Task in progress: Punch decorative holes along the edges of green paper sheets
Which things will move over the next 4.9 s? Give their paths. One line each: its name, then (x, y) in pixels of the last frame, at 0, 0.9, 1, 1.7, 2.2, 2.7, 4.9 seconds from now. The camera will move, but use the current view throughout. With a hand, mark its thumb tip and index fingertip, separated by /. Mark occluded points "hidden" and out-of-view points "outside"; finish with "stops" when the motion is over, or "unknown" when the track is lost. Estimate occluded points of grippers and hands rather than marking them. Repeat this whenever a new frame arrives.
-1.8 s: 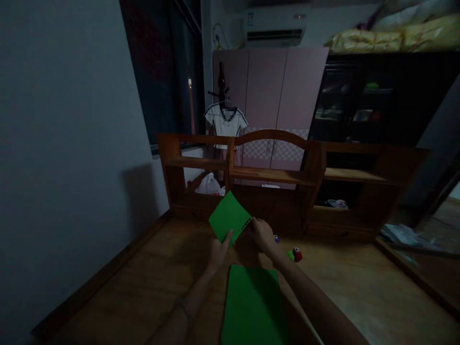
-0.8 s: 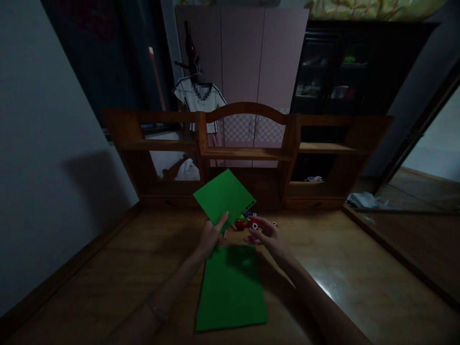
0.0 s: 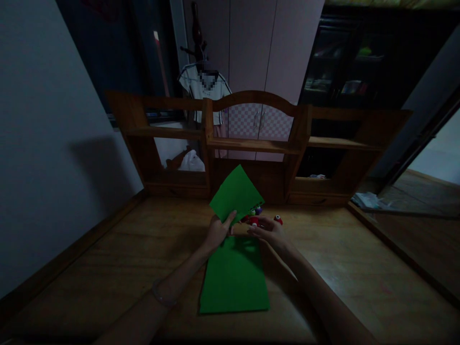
green paper sheet with punched edge: (236, 196) (244, 198) (246, 201) stops
left hand: (236, 213)/(236, 219) (238, 217)/(235, 232) (238, 218)/(237, 232) (234, 232)/(239, 219) (242, 221)/(244, 228) (243, 220)/(242, 230) (242, 219)/(243, 224)
right hand: (253, 228)/(251, 220) (250, 231)/(249, 228) stops

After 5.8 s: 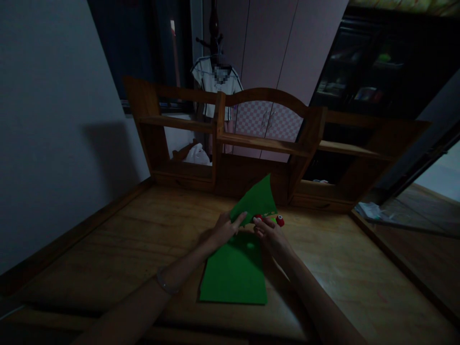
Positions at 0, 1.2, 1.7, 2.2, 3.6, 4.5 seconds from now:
green paper sheet with punched edge: (255, 200) (251, 199) (251, 199) (247, 199) (242, 194) (236, 191)
left hand: (245, 215)/(244, 225) (244, 213)/(244, 220) (245, 213)/(246, 213) (246, 213)/(244, 208) (245, 211)/(243, 206) (240, 206)/(240, 204)

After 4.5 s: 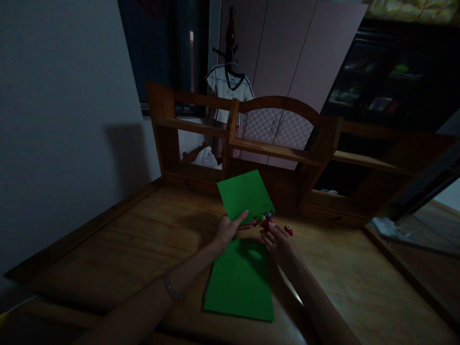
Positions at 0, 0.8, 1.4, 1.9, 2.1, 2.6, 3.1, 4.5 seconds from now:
green paper sheet with punched edge: (245, 196) (250, 208) (250, 198) (227, 191) (227, 190) (226, 189) (228, 190) (233, 191)
red craft hole punch: (267, 223) (270, 223) (265, 229) (260, 234) (257, 232) (252, 220) (252, 226) (252, 226)
purple craft hole punch: hidden hidden hidden (256, 208) (256, 208) (256, 208) hidden (272, 216)
left hand: (249, 213)/(248, 210) (256, 224)/(256, 221) (254, 219)/(254, 219) (237, 207)/(241, 218) (238, 207)/(241, 218) (236, 206)/(240, 217) (236, 206)/(240, 219) (241, 209)/(242, 223)
right hand: (271, 226)/(270, 223) (274, 227)/(273, 221) (264, 232)/(264, 225) (256, 239)/(257, 231) (252, 236)/(252, 228) (251, 221)/(250, 217) (253, 207)/(257, 205) (280, 217)/(279, 215)

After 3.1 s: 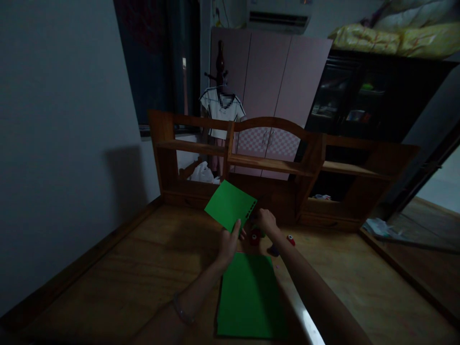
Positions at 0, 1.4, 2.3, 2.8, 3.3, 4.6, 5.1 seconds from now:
green paper sheet with punched edge: (230, 205) (235, 206) (237, 207) (244, 207) (247, 209) (260, 220) hidden
purple craft hole punch: hidden (274, 228) (271, 228) (264, 236) (264, 234) (264, 237) (263, 237)
left hand: (239, 221)/(244, 234) (244, 224)/(246, 238) (245, 225)/(247, 238) (250, 228)/(250, 237) (253, 231)/(253, 233) (254, 232)/(254, 239) unknown
right hand: (254, 220)/(258, 217) (281, 228)/(280, 226) (273, 232)/(269, 222) (265, 242)/(264, 232) (265, 240)/(262, 233) (263, 244)/(260, 232) (263, 245)/(259, 234)

